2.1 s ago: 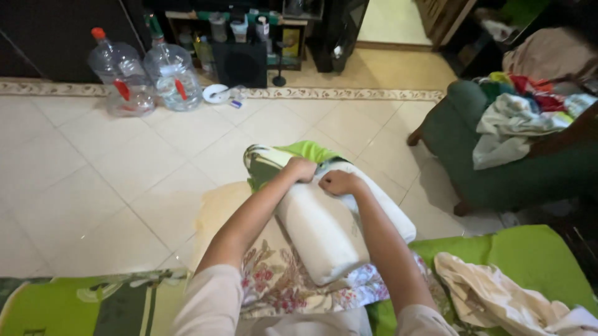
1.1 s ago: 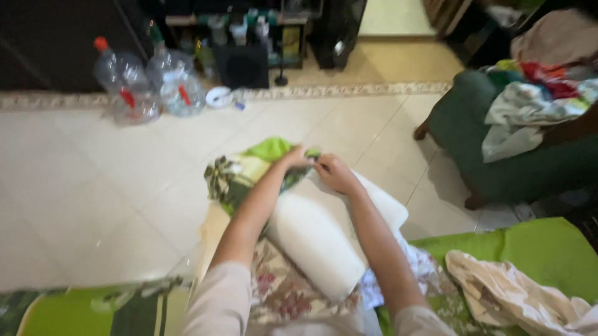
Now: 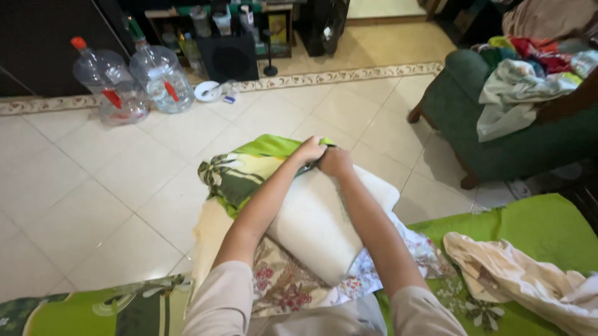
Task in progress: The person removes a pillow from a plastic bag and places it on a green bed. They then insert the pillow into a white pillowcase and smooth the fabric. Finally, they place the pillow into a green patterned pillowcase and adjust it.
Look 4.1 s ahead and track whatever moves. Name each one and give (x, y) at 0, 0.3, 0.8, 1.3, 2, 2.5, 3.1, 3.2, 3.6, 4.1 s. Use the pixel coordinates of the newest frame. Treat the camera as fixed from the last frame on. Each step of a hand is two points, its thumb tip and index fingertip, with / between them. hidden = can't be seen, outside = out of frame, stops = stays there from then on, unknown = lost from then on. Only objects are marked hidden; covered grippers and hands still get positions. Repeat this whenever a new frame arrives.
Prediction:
white foam pillow: (329, 217) (329, 218) (324, 219) (327, 200) (319, 203) (321, 193) (319, 203) (317, 202) (322, 205) (322, 211)
green patterned pillowcase: (254, 170) (250, 165) (256, 163) (246, 156) (265, 158) (255, 162) (264, 160) (267, 160) (272, 162) (256, 148)
left hand: (329, 147)/(328, 138) (309, 169)/(318, 141) (260, 190)/(265, 179) (267, 153)/(279, 139) (245, 188)/(241, 170) (253, 175)/(257, 153) (280, 161)/(276, 143) (290, 162)/(280, 153) (294, 164)/(289, 164) (313, 159)/(304, 165)
right hand: (319, 160)/(326, 161) (317, 161)/(323, 153) (255, 207)/(273, 206) (268, 154)/(274, 151) (249, 185)/(267, 184) (260, 154)/(266, 157) (269, 180)/(272, 177) (283, 180)/(298, 177) (298, 175)/(301, 182) (293, 183)/(289, 177)

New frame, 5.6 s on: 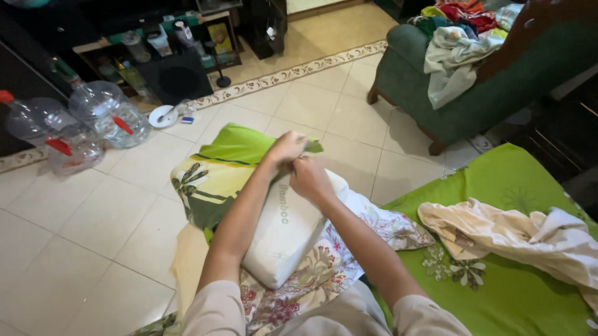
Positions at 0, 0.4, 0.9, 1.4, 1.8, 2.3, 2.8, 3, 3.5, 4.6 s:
white foam pillow: (292, 219) (292, 220) (282, 207) (282, 212) (282, 191) (268, 209) (275, 194) (276, 190) (274, 204) (272, 205)
green patterned pillowcase: (229, 175) (232, 184) (217, 186) (223, 179) (199, 188) (215, 187) (205, 195) (197, 196) (214, 185) (228, 171)
left hand: (306, 139)/(306, 145) (309, 151)/(309, 146) (257, 185)/(249, 172) (220, 191)/(214, 177) (227, 173)/(228, 162) (199, 217)/(202, 194) (205, 210)/(199, 190) (209, 204)/(206, 182) (217, 205)/(221, 165) (263, 180)/(254, 178)
right hand: (292, 170)/(293, 172) (295, 172)/(300, 174) (261, 190)/(265, 185) (231, 213)/(247, 215) (232, 169)/(231, 170) (193, 221)/(220, 206) (218, 181)/(220, 185) (220, 168)/(222, 170) (219, 204)/(226, 204) (258, 185)/(269, 188)

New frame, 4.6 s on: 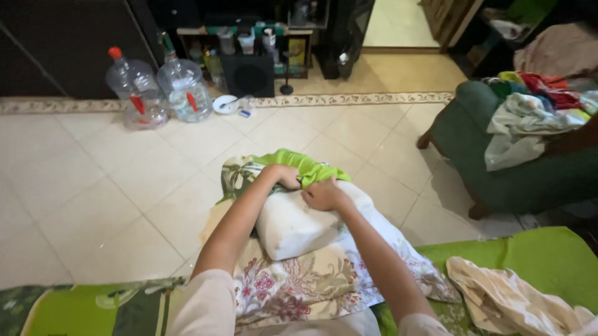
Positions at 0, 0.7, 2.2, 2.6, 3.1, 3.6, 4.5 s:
white foam pillow: (306, 215) (310, 218) (312, 230) (309, 226) (315, 206) (317, 203) (313, 202)
green patterned pillowcase: (276, 170) (271, 155) (292, 168) (282, 179) (276, 176) (266, 179) (283, 179)
left hand: (304, 188)/(296, 184) (313, 170)/(323, 157) (364, 169)/(365, 168) (361, 191)/(359, 174) (290, 185)/(291, 178) (290, 177)/(303, 171) (267, 185)/(282, 168)
right hand: (301, 192)/(309, 197) (301, 194)/(310, 195) (338, 190)/(342, 183) (342, 195)/(345, 194) (293, 195)/(306, 197) (291, 183)/(296, 181) (277, 229)/(275, 190)

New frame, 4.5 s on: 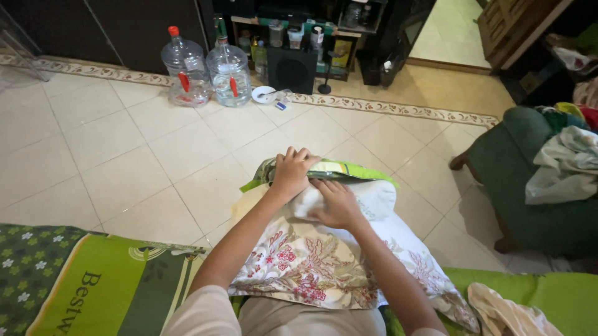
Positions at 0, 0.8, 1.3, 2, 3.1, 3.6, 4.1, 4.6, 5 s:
white foam pillow: (344, 198) (352, 187) (351, 191) (356, 177) (348, 191) (352, 203) (351, 200) (349, 200) (348, 191)
green patterned pillowcase: (318, 172) (318, 162) (327, 166) (318, 150) (318, 159) (324, 165) (327, 165) (342, 174) (370, 180)
left hand: (301, 174)/(319, 161) (322, 175)/(342, 167) (311, 189)/(315, 156) (324, 160)/(313, 136) (368, 164)/(375, 151) (370, 178)/(377, 167) (386, 190)/(394, 188) (380, 191)/(383, 191) (331, 185)/(359, 175)
right hand: (304, 217)/(310, 180) (328, 168)/(331, 172) (309, 195)/(326, 182) (326, 163)/(335, 158) (377, 184)/(383, 197) (377, 224)/(385, 229) (378, 227)/(378, 222) (365, 229)/(366, 222) (348, 227)/(346, 216)

